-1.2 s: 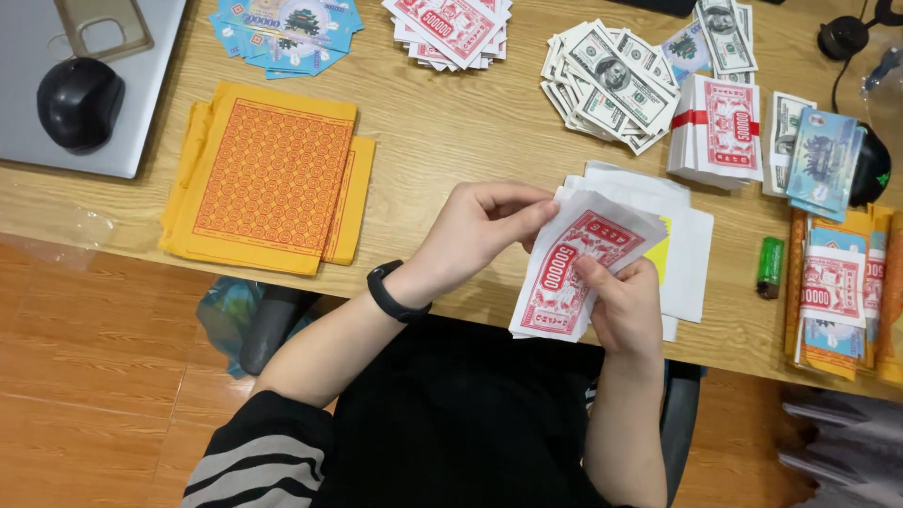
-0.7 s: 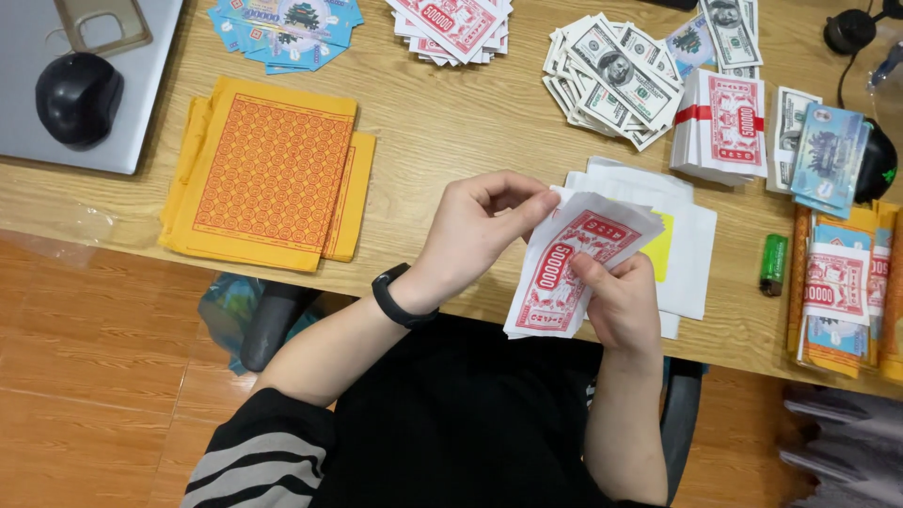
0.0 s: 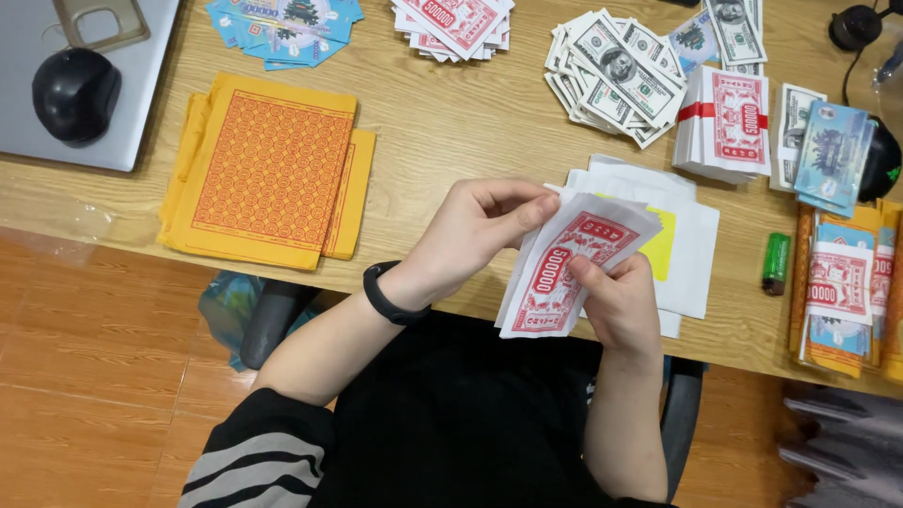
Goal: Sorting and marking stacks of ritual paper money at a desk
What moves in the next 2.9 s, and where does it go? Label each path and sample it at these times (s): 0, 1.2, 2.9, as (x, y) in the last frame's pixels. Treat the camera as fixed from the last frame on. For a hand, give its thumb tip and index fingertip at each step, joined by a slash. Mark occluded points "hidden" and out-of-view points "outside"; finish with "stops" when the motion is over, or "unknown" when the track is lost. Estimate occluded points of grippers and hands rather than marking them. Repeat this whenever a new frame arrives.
bunch of red and white 500000 ritual notes: (574, 264) (564, 263) outside
left hand: (550, 201)/(563, 195) (546, 200)/(556, 195) outside
right hand: (570, 263)/(569, 245) (561, 264)/(561, 244) (497, 227)/(501, 198)

